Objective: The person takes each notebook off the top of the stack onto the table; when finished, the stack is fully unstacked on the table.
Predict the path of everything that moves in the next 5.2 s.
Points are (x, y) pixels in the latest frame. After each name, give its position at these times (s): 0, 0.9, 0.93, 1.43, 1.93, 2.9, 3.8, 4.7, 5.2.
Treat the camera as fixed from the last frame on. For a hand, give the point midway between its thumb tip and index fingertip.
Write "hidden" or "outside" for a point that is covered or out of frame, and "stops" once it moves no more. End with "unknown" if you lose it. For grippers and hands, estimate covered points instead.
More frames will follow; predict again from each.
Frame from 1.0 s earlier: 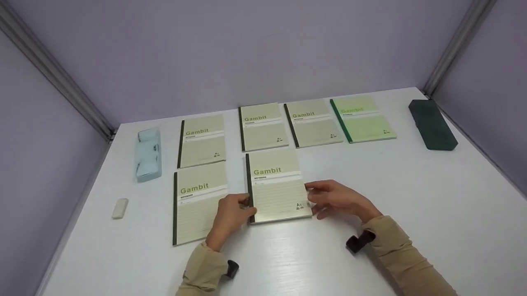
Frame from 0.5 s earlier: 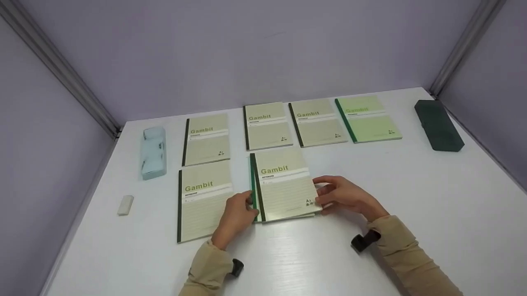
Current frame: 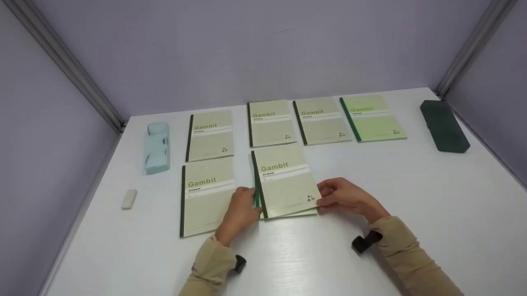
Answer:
beige Gambit notebook with black spine: (287, 180) (287, 174) (287, 173) (319, 162) (354, 166) hidden (346, 177) stops
right hand: (315, 195) (317, 181) (318, 180) (347, 165) (384, 177) unknown

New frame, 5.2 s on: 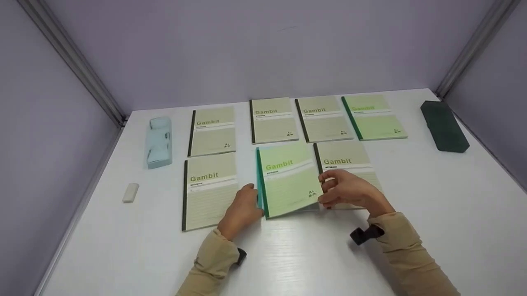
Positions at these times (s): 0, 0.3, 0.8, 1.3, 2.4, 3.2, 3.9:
light green Gambit notebook with green spine: (290, 178) (290, 178) (287, 175) (307, 163) (363, 146) (406, 153) (417, 169)
right hand: (318, 191) (317, 193) (316, 185) (333, 171) (393, 160) (437, 168) (455, 184)

